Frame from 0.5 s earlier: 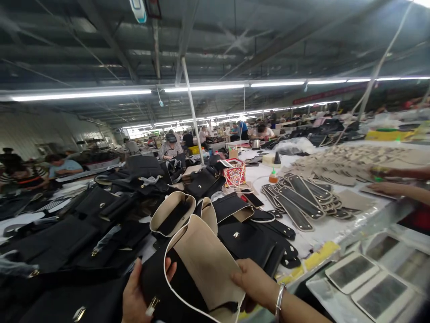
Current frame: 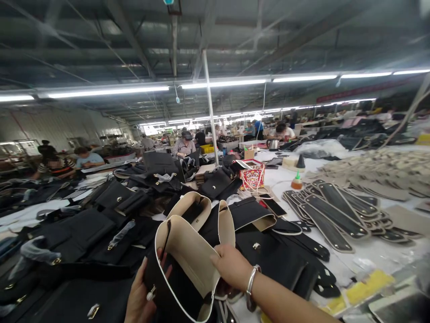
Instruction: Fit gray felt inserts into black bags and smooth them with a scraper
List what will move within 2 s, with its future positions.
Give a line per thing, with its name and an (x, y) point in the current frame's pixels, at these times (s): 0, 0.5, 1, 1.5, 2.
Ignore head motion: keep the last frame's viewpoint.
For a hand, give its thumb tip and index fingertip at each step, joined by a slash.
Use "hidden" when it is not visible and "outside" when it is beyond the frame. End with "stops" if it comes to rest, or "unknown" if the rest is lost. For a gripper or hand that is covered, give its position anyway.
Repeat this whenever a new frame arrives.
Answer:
black bag with beige lining: (180, 269) (188, 271) (201, 289) (202, 298) (204, 295)
left hand: (154, 262)/(157, 253) (166, 259)/(167, 259) (178, 267)/(173, 264) (162, 266)/(161, 263) (175, 276)/(178, 273)
right hand: (210, 256)/(210, 267) (210, 275)/(208, 256) (209, 294)/(209, 284) outside/(213, 296) outside/(219, 307)

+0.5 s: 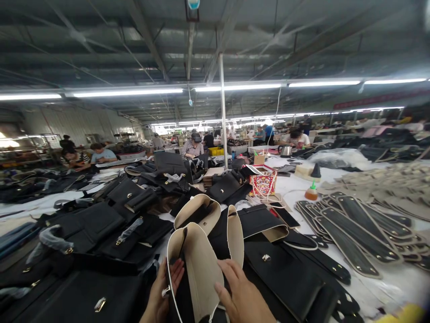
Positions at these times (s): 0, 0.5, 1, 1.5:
black bag with beige lining: (193, 276) (207, 298) (209, 309) (210, 305)
left hand: (171, 261)/(173, 261) (184, 272)/(179, 267) (167, 269)/(166, 264) (181, 281)/(183, 278)
right hand: (219, 286)/(216, 263) (217, 307)/(217, 294) outside/(221, 309) outside/(226, 321)

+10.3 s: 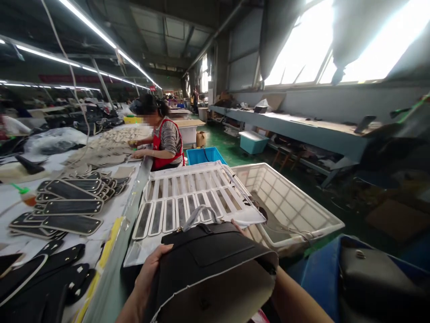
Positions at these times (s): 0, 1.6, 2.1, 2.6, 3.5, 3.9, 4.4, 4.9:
black bag with beige lining and wrapped handle: (212, 269) hidden (178, 268) stops

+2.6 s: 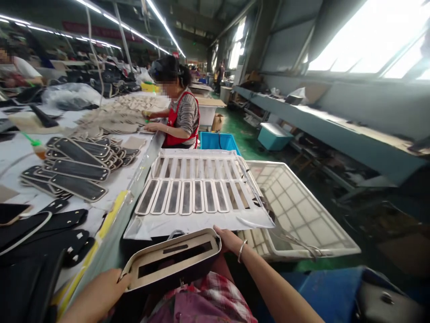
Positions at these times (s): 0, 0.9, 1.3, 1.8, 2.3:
left hand: (130, 271)/(124, 291) (126, 268)/(123, 282) (127, 266)/(124, 277) (130, 271)/(126, 290) (134, 257)/(140, 268)
right hand: (211, 230)/(210, 242) (221, 248)/(220, 248) (221, 253)/(222, 257) (220, 242)/(220, 244) (214, 256)/(215, 248)

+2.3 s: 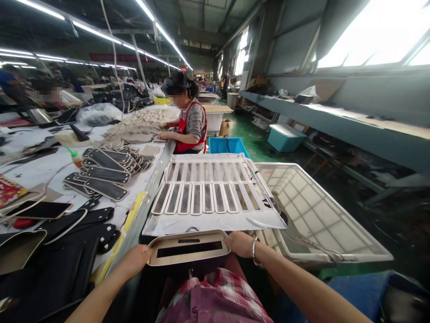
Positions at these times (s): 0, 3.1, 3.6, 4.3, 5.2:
black bag with beige lining and wrapped handle: (189, 251) hidden hidden (207, 232) (184, 242)
gray felt insert with pale border: (230, 197) hidden hidden (200, 185) (183, 208)

